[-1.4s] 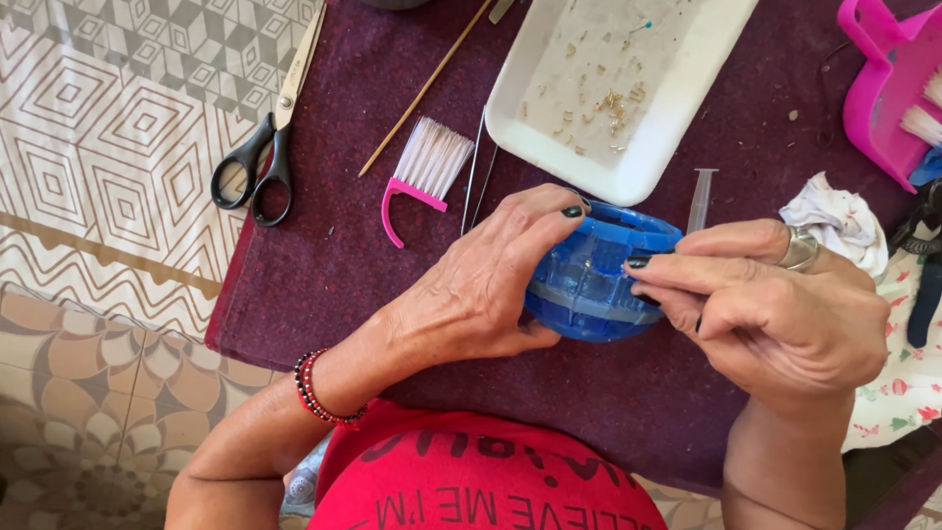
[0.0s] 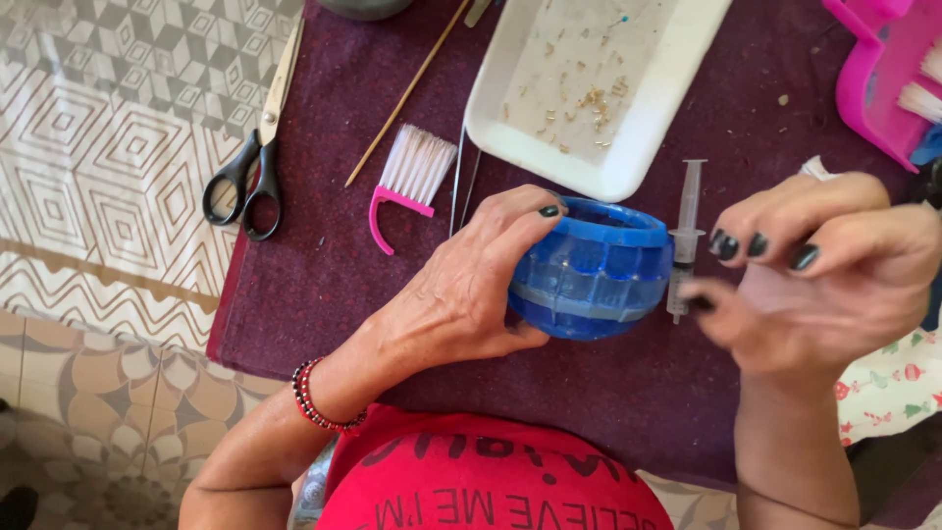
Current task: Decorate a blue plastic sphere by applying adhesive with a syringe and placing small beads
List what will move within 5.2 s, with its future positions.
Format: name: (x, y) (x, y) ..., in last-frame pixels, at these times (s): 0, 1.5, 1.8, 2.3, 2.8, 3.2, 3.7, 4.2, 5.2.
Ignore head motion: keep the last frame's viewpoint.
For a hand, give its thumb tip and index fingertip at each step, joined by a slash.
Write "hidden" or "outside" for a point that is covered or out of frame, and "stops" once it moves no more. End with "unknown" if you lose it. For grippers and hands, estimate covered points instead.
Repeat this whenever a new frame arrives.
blue mosaic bowl: (592, 269) (690, 290) (709, 285) (718, 304) (683, 290) (739, 279) (779, 214) (717, 202) (704, 189)
crumpled white cloth: (814, 171) (827, 210) (920, 284) (796, 257) (899, 286) (776, 256) stops
left hand: (550, 330)/(557, 217) (640, 342)/(660, 259) (642, 323)/(694, 240) (662, 362)/(693, 282) (626, 339)/(658, 225) (658, 342)/(687, 276) (704, 341)/(797, 434) (674, 297)/(579, 167) (631, 305)/(591, 114)
right hand: (701, 286)/(818, 259) (850, 245)/(860, 203) (926, 283)/(930, 301) (859, 257)/(875, 255) outside (844, 262)/(849, 214) (627, 288)/(779, 173) (693, 310)/(721, 187) (658, 289)/(707, 178)

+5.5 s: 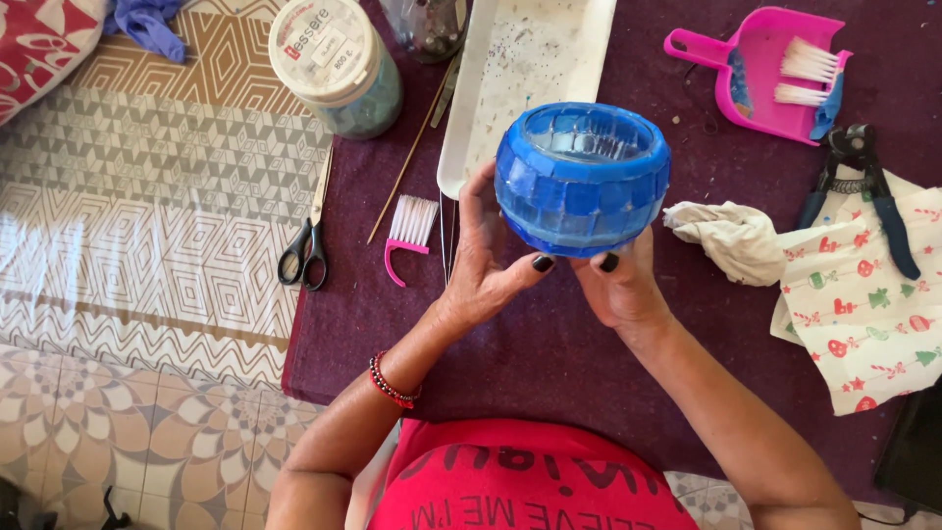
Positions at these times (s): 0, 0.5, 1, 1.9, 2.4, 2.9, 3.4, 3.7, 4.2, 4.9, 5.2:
blue mosaic bowl: (581, 180) (586, 179) (596, 182) (564, 233) (518, 242) (514, 242) (509, 237) (512, 233) (497, 225) (501, 229) (515, 247)
left hand: (552, 266)/(502, 161) (556, 274)/(496, 170) (569, 288)/(503, 180) (557, 279)/(508, 219) (523, 288)/(474, 227) (520, 293)/(472, 237) (512, 294)/(472, 252) (514, 292)/(471, 250) (503, 284)/(465, 262) (508, 285)/(465, 254) (520, 292)/(452, 232)
right hand: (585, 255)/(598, 175) (633, 240)/(601, 186) (668, 241)/(598, 188) (611, 256)/(586, 224) (607, 231)/(615, 224) (615, 226)/(622, 209) (527, 313)/(532, 262) (549, 322)/(588, 263) (550, 294)/(586, 254) (541, 292)/(558, 264) (536, 307)/(559, 276)

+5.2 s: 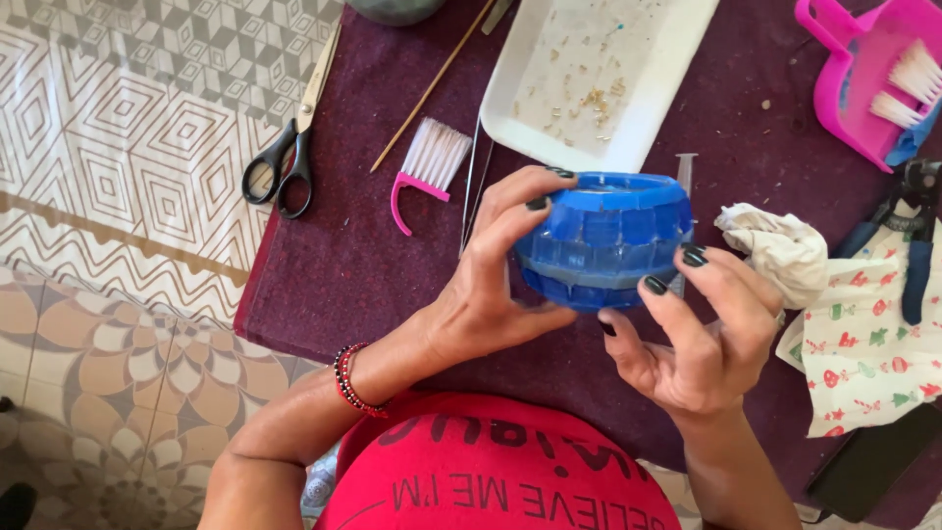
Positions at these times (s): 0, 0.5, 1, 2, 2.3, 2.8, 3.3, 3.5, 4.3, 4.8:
blue mosaic bowl: (603, 241) (597, 238) (595, 221) (599, 213) (605, 232) (644, 291) (631, 290) (625, 291) (643, 230) (658, 215)
left hand: (585, 293)/(542, 212) (583, 288)/(540, 200) (577, 285)/(549, 232) (583, 287)/(615, 294) (655, 390)/(676, 435) (648, 478)/(691, 505) (647, 468)/(695, 489) (650, 470)/(701, 490) (643, 367)/(554, 234) (640, 300)/(564, 186)
right hand: (609, 319)/(648, 289) (605, 317)/(639, 284) (603, 316)/(639, 285) (549, 286)/(656, 213) (593, 320)/(633, 245) (633, 322)/(651, 270) (657, 340)/(663, 301) (662, 343)/(664, 308) (667, 313)/(665, 293) (665, 294)/(658, 217)

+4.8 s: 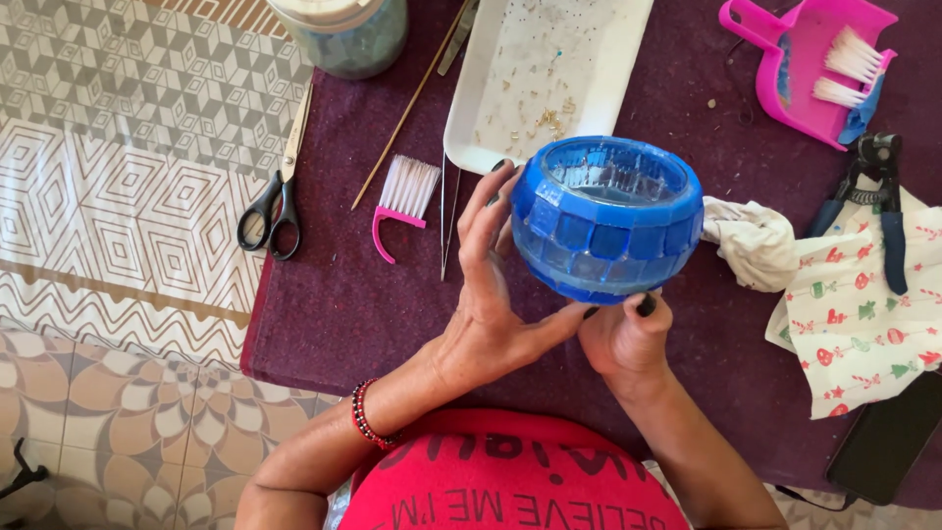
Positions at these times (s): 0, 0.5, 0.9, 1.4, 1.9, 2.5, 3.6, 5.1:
blue mosaic bowl: (606, 219) (623, 208) (625, 193) (599, 192) (600, 190) (589, 189) (601, 209) (585, 217)
left hand: (594, 300)/(500, 204) (576, 320)/(517, 216) (584, 325)/(520, 165) (588, 309)/(493, 146) (600, 302)/(498, 135) (502, 240)/(529, 142) (509, 208)/(586, 190) (556, 256)/(529, 180)
right hand: (630, 292)/(621, 221) (603, 291)/(655, 201) (553, 282)/(711, 211) (545, 295)/(685, 243) (555, 284)/(687, 227) (548, 292)/(647, 253) (589, 292)/(743, 184) (572, 278)/(676, 163)

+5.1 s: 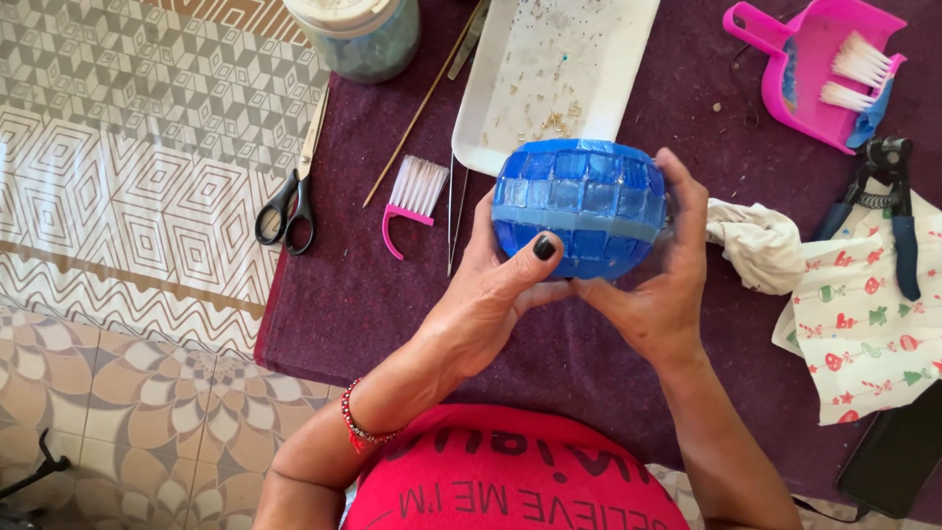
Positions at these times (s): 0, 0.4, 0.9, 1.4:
blue mosaic bowl: (578, 209) (582, 215) (591, 224) (549, 248)
left hand: (545, 243)/(527, 175) (558, 264)/(530, 168) (558, 318)/(467, 162) (516, 301)/(515, 187)
right hand: (567, 270)/(668, 157) (559, 271)/(658, 172) (569, 287)/(667, 196) (548, 305)/(604, 209)

